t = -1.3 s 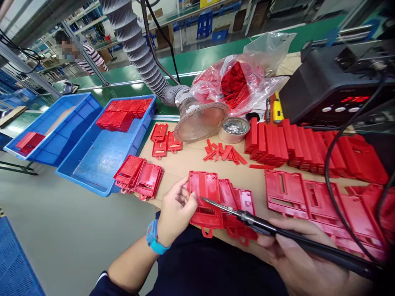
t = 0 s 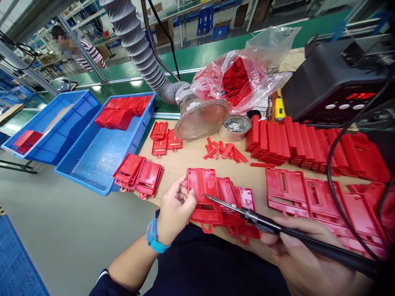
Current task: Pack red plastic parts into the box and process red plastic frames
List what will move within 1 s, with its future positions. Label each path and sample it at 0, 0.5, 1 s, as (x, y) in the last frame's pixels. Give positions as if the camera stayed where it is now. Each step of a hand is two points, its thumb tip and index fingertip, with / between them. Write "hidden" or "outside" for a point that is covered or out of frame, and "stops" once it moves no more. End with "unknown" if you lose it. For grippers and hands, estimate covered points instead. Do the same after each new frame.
black soldering iron: (292, 235) (296, 228) (300, 221)
red plastic frame: (203, 197) (210, 203) (211, 203)
left hand: (193, 191)/(187, 172) (198, 196)/(192, 177) (199, 198)/(193, 176)

